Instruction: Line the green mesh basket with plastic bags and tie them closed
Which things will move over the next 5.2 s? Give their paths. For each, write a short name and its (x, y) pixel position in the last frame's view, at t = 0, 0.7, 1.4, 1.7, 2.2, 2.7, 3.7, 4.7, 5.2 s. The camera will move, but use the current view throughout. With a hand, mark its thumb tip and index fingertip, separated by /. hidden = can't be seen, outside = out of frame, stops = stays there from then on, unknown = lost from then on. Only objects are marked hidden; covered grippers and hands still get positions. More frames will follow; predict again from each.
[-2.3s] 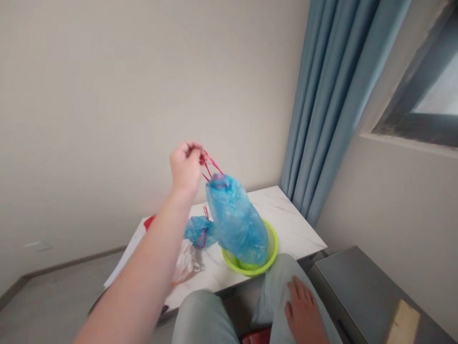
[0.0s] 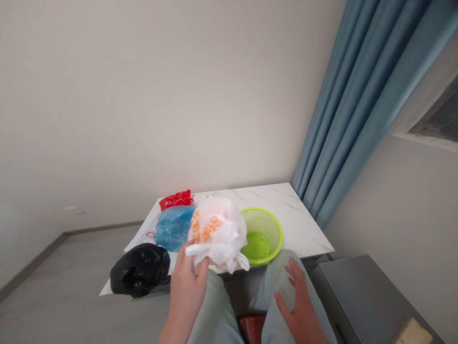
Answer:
white plastic bag with orange print: (217, 233) (253, 233) (248, 248) (251, 252) (251, 238) (253, 243) (270, 244) (272, 244) (258, 268)
green mesh basket: (258, 236) (258, 236) (256, 243) (257, 246) (256, 248) (263, 247) (265, 247) (249, 230) (251, 225)
left hand: (206, 257)/(204, 246) (236, 249)/(220, 239) (236, 252)/(237, 247) (238, 254)/(234, 246) (234, 254)/(232, 246) (242, 256)/(238, 245) (245, 257)/(241, 245) (242, 249)/(235, 240) unknown

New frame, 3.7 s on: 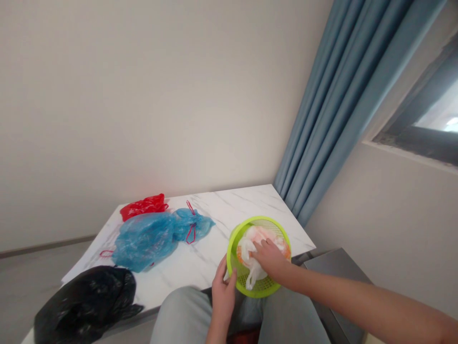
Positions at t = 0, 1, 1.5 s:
white plastic bag with orange print: (260, 250) (268, 251) (255, 282)
green mesh basket: (258, 256) (240, 238) (244, 232)
left hand: (235, 270)/(229, 255) (231, 261)/(222, 250) unknown
right hand: (256, 259)/(250, 256) (286, 260)/(276, 241) (286, 286)/(280, 263)

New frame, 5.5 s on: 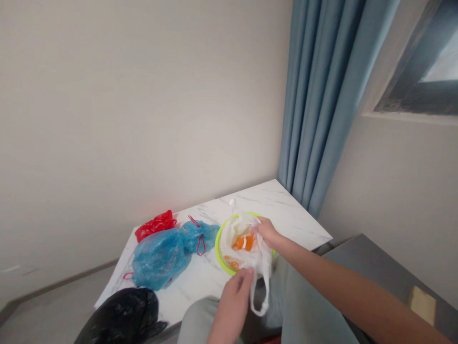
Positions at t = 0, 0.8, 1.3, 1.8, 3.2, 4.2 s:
left hand: (251, 269)/(254, 278) (229, 214)/(228, 216) unknown
right hand: (250, 228)/(249, 226) (265, 213)/(264, 214) (258, 224)/(261, 225) (263, 226)/(267, 227) (280, 262)/(281, 253) (258, 257)/(260, 258)

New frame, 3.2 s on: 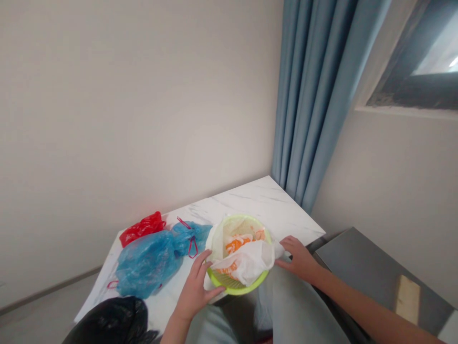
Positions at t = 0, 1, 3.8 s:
white plastic bag with orange print: (240, 252) (241, 244) (242, 240)
green mesh basket: (240, 254) (240, 246) (241, 240)
left hand: (222, 284)/(215, 266) (216, 272)/(214, 265) unknown
right hand: (275, 262)/(275, 252) (253, 258)/(254, 259) (265, 233)/(263, 227)

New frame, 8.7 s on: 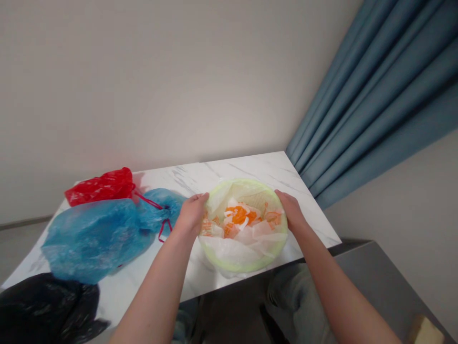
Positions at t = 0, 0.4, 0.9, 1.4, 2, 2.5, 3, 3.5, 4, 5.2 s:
white plastic bag with orange print: (243, 225) (243, 225) (242, 226) (242, 230) (243, 219) (234, 235) (234, 234) (232, 236) (232, 234) (237, 230)
green mesh basket: (243, 226) (245, 226) (240, 235) (243, 234) (243, 234) (235, 247) (237, 250) (239, 254) (243, 249) (243, 249)
right hand: (276, 191)/(275, 200) (279, 191)/(284, 187) (275, 195)/(278, 202) (274, 200)/(277, 201) (280, 192)/(280, 194) (277, 204)/(280, 217) (264, 192)/(263, 197) (263, 198)/(268, 199) (262, 200)/(261, 191) (267, 191)/(268, 195)

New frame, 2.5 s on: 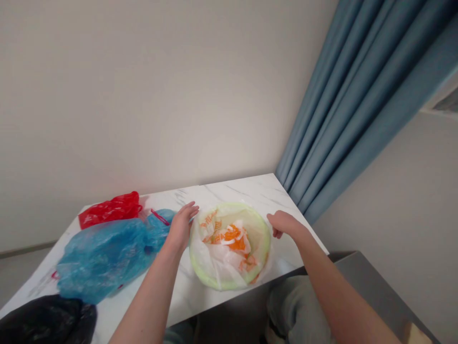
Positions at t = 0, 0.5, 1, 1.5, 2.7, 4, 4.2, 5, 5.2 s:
left hand: (196, 208)/(196, 203) (196, 238)/(198, 241) (199, 239)/(196, 246) (201, 229)/(195, 233) (201, 250)/(189, 260) (203, 221)/(193, 234) (193, 212)/(187, 224) (202, 274)/(196, 292) (200, 265)/(199, 280)
right hand: (266, 217)/(269, 228) (254, 207)/(254, 211) (254, 212)/(258, 213) (253, 214)/(252, 207) (257, 206)/(258, 209) (240, 211)/(245, 216) (241, 208)/(248, 217) (245, 206)/(246, 211) (244, 201)/(241, 202)

